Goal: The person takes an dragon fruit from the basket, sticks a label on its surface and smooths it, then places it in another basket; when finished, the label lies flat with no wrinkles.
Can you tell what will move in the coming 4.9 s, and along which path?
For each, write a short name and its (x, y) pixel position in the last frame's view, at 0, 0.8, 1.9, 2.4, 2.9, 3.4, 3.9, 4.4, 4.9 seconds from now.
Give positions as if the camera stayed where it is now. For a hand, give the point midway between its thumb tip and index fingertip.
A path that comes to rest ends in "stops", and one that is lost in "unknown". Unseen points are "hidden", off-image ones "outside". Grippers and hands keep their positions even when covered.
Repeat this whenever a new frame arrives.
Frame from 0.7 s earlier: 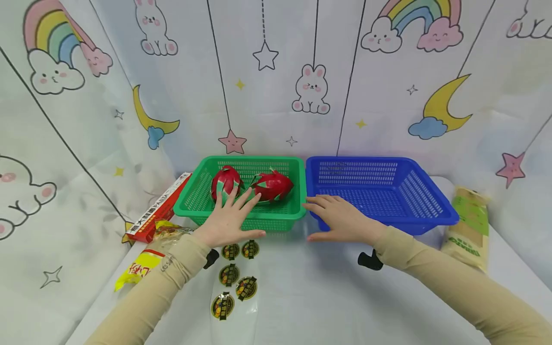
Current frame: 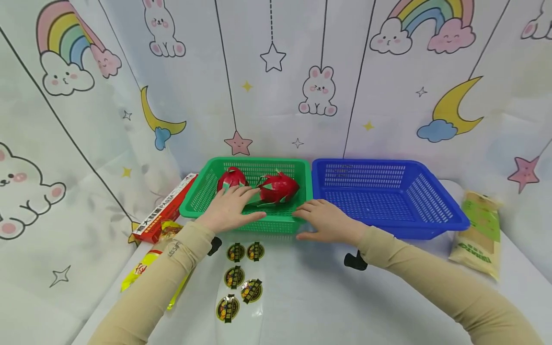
red dragon fruit: (279, 188) (279, 188) (279, 188) (281, 186) (282, 186) (283, 183) (286, 176) (288, 172) (289, 178)
left hand: (263, 202) (280, 182) (291, 172) (292, 182) (289, 189) (289, 184) (292, 178) (294, 176) (293, 183)

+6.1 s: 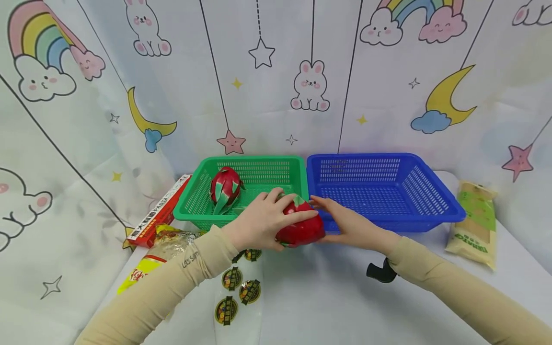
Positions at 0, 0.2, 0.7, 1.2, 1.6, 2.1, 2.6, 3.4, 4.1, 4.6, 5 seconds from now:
red dragon fruit: (297, 223) (302, 234) (314, 270) (318, 274) (319, 277) (320, 273) (322, 269) (317, 269) stops
left hand: (303, 233) (308, 248) (321, 287) (328, 294) (327, 296) (326, 289) (321, 283) (274, 252) (231, 271) (233, 266) (236, 265)
right hand: (316, 220) (320, 234) (331, 272) (337, 279) (335, 282) (335, 279) (337, 275) (336, 248) (304, 262) (281, 279) (278, 283)

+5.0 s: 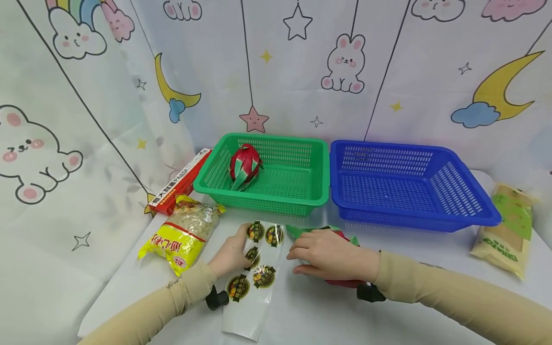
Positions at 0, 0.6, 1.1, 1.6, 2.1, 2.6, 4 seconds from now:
white sticker backing sheet: (254, 278) (260, 268) (262, 267) (265, 265) (273, 259) (276, 254) (262, 266)
round black and gold label: (265, 277) (272, 267) (277, 266) (282, 260) (287, 247) (287, 243) (294, 243)
left hand: (250, 245) (262, 252) (268, 248) (269, 239) (270, 227) (271, 223) (260, 248)
right hand: (293, 267) (285, 263) (284, 260) (283, 254) (284, 242) (286, 237) (308, 243)

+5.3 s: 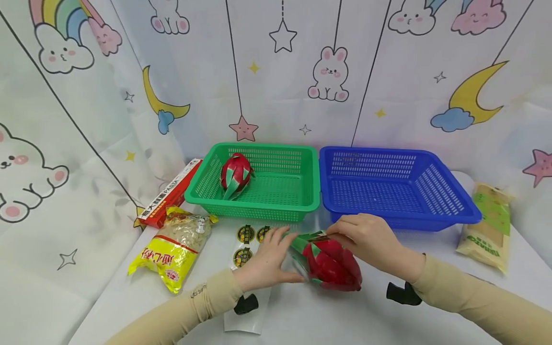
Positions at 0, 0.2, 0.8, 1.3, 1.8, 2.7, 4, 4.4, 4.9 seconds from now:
red dragon fruit: (330, 263) (330, 263) (331, 260) (321, 256) stops
round black and gold label: (317, 237) (322, 238) (333, 252) (333, 273) (330, 274) stops
left hand: (302, 256) (320, 268) (331, 267) (319, 262) (319, 264) (321, 256) (317, 249) stops
right hand: (332, 238) (335, 237) (344, 247) (339, 265) (336, 266) (328, 246) (328, 251) stops

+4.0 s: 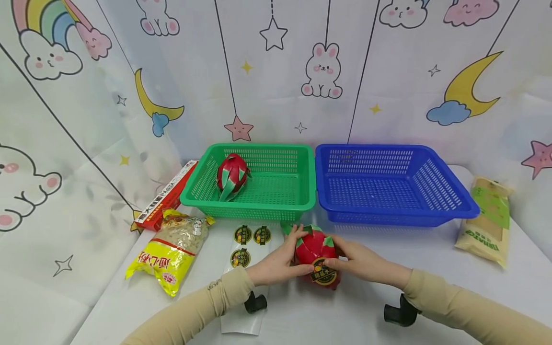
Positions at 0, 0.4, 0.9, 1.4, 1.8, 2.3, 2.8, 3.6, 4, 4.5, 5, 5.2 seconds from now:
right hand: (323, 250) (323, 254) (326, 252) (324, 262) (327, 260) (327, 256) (328, 258) (323, 255) (323, 256) (328, 246) (321, 258) (320, 259)

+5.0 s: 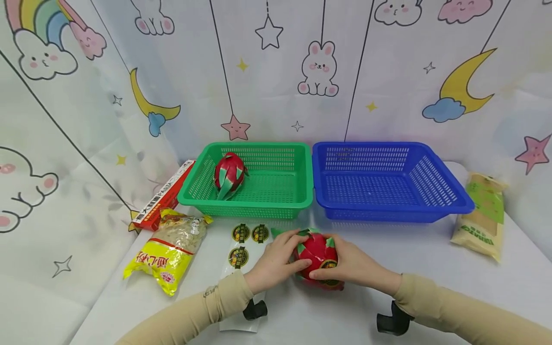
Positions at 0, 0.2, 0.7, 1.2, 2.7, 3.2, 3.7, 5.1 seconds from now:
red dragon fruit: (317, 258) (317, 258) (316, 264) (338, 262) (368, 178) (360, 171) (352, 167) (347, 179)
round black and gold label: (329, 271) (331, 270) (336, 271) (362, 268) (387, 184) (369, 174) (357, 169) (354, 187)
left hand: (311, 251) (312, 253) (302, 245) (299, 231) (336, 209) (333, 209) stops
right hand: (319, 255) (317, 256) (319, 263) (341, 262) (373, 171) (358, 166) (348, 164) (342, 174)

